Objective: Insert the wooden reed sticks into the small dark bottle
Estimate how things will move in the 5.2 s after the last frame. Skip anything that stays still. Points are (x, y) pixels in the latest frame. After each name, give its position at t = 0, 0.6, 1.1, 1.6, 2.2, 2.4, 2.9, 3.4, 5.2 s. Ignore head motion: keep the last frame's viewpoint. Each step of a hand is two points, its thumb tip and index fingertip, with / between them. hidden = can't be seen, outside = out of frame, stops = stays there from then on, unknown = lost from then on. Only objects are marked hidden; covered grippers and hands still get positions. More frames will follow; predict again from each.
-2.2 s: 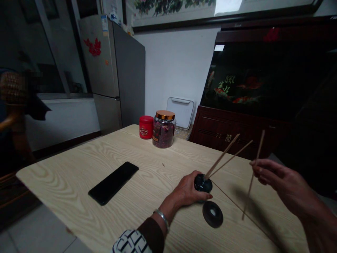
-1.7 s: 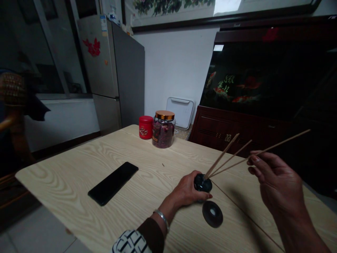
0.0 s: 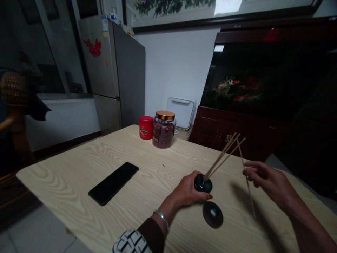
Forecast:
small dark glass bottle: (203, 185) (203, 185) (203, 185) (203, 184) (203, 171) (204, 165) stops
wooden reed stick: (246, 176) (245, 153) (219, 160) hidden hidden hidden hidden hidden hidden
bunch of wooden reed sticks: hidden hidden hidden (220, 153) (218, 143) (216, 138) stops
left hand: (213, 200)/(205, 179) (213, 200)/(205, 179) (212, 199)/(205, 179) (210, 201)/(205, 178) (205, 189)/(197, 168) (203, 186)/(197, 169) (198, 183)/(196, 185) (205, 196)/(204, 186) (198, 179)/(199, 173)
right hand: (245, 171)/(245, 168) (236, 160)/(239, 157) (214, 169)/(214, 170) (201, 186)/(204, 176) (204, 170)/(204, 163) (204, 163)/(204, 156) (220, 184)/(226, 197) (244, 192)/(234, 190) (203, 164)/(208, 156)

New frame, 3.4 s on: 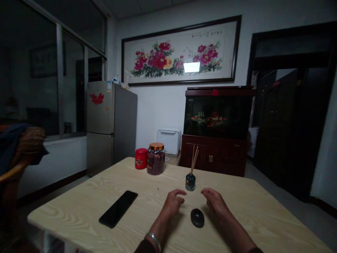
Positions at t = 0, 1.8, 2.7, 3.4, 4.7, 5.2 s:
small dark glass bottle: (190, 182) (190, 182) (190, 195) stops
round dark lid: (197, 218) (197, 218) (197, 218) (197, 218) (190, 185) (189, 185)
bunch of wooden reed sticks: (194, 160) (194, 159) (216, 159) (210, 200) hidden (206, 204)
left hand: (187, 197)/(187, 193) (185, 193)/(185, 188) (196, 206)/(190, 191) stops
right hand: (204, 187)/(201, 189) (188, 181)/(192, 174) (206, 163)/(205, 168) (210, 209)/(211, 205) (186, 187)/(188, 178) (189, 195)/(185, 179)

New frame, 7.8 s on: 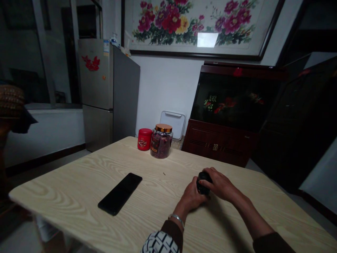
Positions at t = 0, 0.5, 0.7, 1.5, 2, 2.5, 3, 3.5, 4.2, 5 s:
small dark glass bottle: (203, 187) (203, 189) (204, 194) (211, 199) (211, 199) (208, 194) (205, 190) (205, 189) (205, 189) (205, 192)
round dark lid: (205, 178) (207, 179) (208, 182) (214, 184) (214, 184) (212, 181) (209, 180) (209, 181) (209, 181) (226, 207)
left hand: (210, 200)/(204, 181) (211, 203)/(205, 184) (210, 212)/(204, 187) (190, 125)/(188, 149) (188, 147)/(187, 166) unknown
right hand: (202, 180)/(202, 175) (204, 182)/(203, 177) (203, 184)/(205, 177) (278, 128)/(265, 155) (253, 150)/(248, 172) (208, 181)/(211, 178) (212, 198)/(200, 172) (209, 195)/(199, 169) (211, 191)/(199, 172) (224, 209)/(225, 198)

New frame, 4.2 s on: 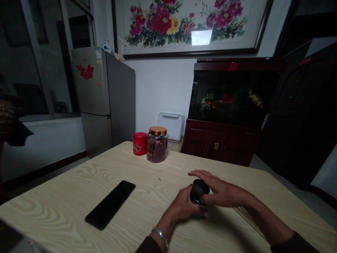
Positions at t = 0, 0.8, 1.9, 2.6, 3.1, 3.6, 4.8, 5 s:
round dark lid: (201, 187) (222, 216) (214, 229) stops
wooden reed stick: hidden hidden hidden (219, 159) (205, 164) stops
wooden reed stick: hidden hidden hidden hidden hidden (221, 194) (211, 167) (212, 167)
right hand: (202, 199)/(191, 177) (219, 218)/(221, 205) (238, 200)/(239, 205) (216, 165)/(217, 167) (223, 183)/(223, 184) (230, 201)/(230, 201) (207, 173)/(208, 176) (204, 178)/(206, 182)

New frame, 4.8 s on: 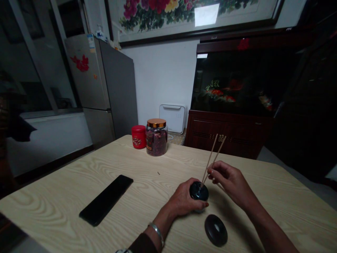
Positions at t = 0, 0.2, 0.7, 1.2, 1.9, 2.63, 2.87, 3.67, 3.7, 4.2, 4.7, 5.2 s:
wooden reed stick: hidden hidden hidden (226, 192) (252, 155) (214, 165) (211, 164) (213, 164) (213, 164) (213, 164) (213, 164) hidden
wooden reed stick: hidden hidden hidden hidden hidden hidden hidden (223, 194) (223, 194) (252, 157) (228, 157) (212, 162)
right hand: (209, 169)/(209, 173) (205, 174)/(207, 179) (235, 197)/(233, 197) (234, 196)/(231, 197) (258, 152)/(260, 151) (211, 168)/(213, 169) (210, 173)/(211, 177) (232, 200)/(230, 200) (232, 200)/(230, 200) (254, 153)/(256, 154) (224, 160)/(227, 162) (208, 172)/(210, 176)

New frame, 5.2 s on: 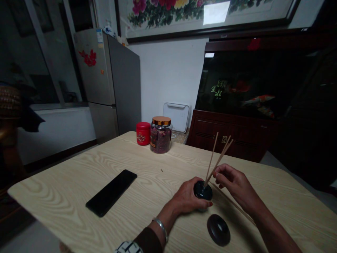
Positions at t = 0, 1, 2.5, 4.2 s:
wooden reed stick: hidden (230, 187) (217, 165) hidden
right hand: (214, 171)/(215, 175) (236, 192)/(236, 193) (221, 175)/(220, 174) (240, 210)/(236, 208)

